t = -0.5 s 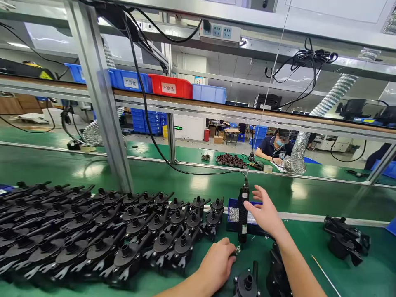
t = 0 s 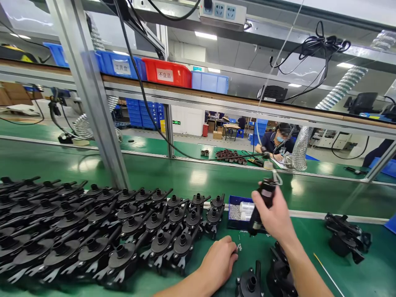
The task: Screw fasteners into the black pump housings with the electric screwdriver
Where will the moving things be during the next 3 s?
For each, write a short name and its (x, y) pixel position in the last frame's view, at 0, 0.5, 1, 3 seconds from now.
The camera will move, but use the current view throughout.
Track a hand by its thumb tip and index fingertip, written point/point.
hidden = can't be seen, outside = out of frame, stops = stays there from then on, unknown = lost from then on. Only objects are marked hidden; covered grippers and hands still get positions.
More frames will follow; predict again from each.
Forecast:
black electric screwdriver: (262, 206) (255, 229) (265, 234) (255, 233)
left hand: (233, 257)/(236, 260) (228, 258)/(233, 260) (232, 271)/(234, 276) unknown
right hand: (253, 193)/(258, 190) (235, 217)/(242, 218) (252, 214)/(256, 214) (248, 230)/(245, 216)

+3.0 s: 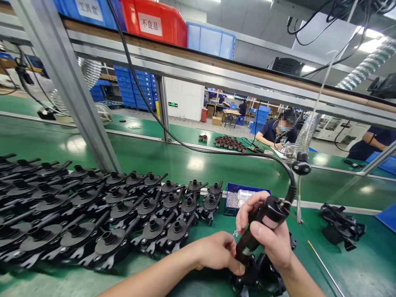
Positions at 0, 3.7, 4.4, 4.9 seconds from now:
black electric screwdriver: (260, 229) (262, 239) (265, 234) (258, 233)
right hand: (252, 226)/(249, 209) (244, 232)/(248, 218) (249, 224)/(253, 214) (244, 235)/(247, 224)

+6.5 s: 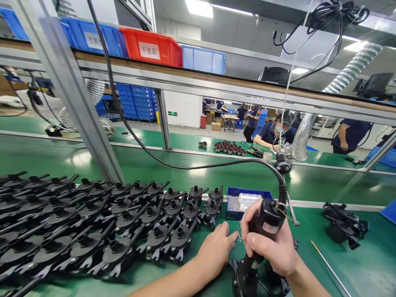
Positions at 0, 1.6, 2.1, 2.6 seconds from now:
right hand: (247, 236)/(247, 225) (246, 245)/(245, 227) (247, 253)/(245, 235) (247, 257)/(246, 238)

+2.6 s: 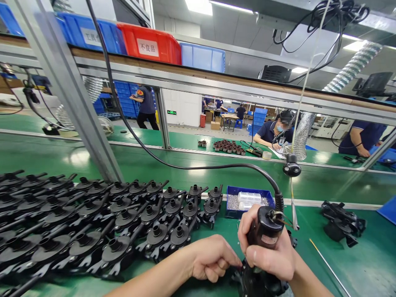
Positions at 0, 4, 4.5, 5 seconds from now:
black electric screwdriver: (264, 236) (268, 238) (280, 234) (270, 232)
black pump housing: (251, 281) (250, 280) (246, 278) (245, 273)
left hand: (237, 274)/(235, 268) (246, 256)/(245, 250) (235, 251)/(236, 257) (228, 254)/(230, 253)
right hand: (247, 254)/(246, 236) (251, 243)/(254, 227) (261, 215)/(268, 216) (257, 210)/(264, 211)

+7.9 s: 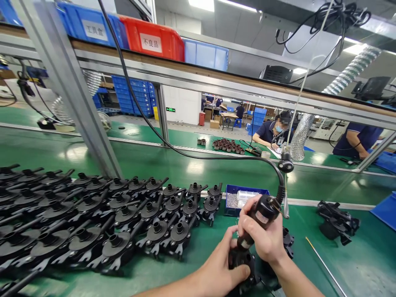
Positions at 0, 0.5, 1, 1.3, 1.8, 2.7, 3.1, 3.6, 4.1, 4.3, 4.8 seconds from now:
black electric screwdriver: (257, 223) (254, 227) (255, 232) (252, 228) (278, 217) (264, 207) (262, 210) (261, 207) (265, 208) (267, 210) (269, 217)
black pump housing: (241, 266) (240, 260) (237, 257) (238, 259) (236, 247) stops
left hand: (254, 274)/(247, 232) (249, 276)/(249, 232) (253, 276)/(250, 233) (251, 277)/(250, 241) (247, 264)/(240, 224) (246, 258)/(237, 223) (247, 257)/(237, 222) (246, 258)/(237, 222) (245, 258)/(238, 221) (244, 259)/(239, 221) (245, 250)/(242, 222)
right hand: (245, 213)/(249, 213) (239, 226)/(242, 220) (237, 232)/(241, 230) (236, 227)/(240, 225) (261, 207)/(266, 205) (250, 199)/(255, 198) (246, 209)/(250, 203) (245, 204)/(247, 196) (247, 204)/(253, 203) (251, 203)/(254, 203) (252, 235)/(254, 223)

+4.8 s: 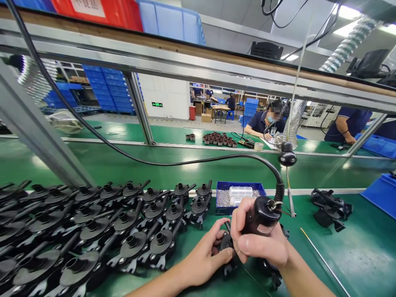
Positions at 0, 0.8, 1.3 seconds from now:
black electric screwdriver: (259, 223) (252, 221) (244, 209)
left hand: (236, 255)/(234, 221) (240, 258)/(234, 229) (240, 273)/(233, 233)
right hand: (237, 250)/(241, 231) (233, 219)/(238, 218) (230, 206)/(234, 202)

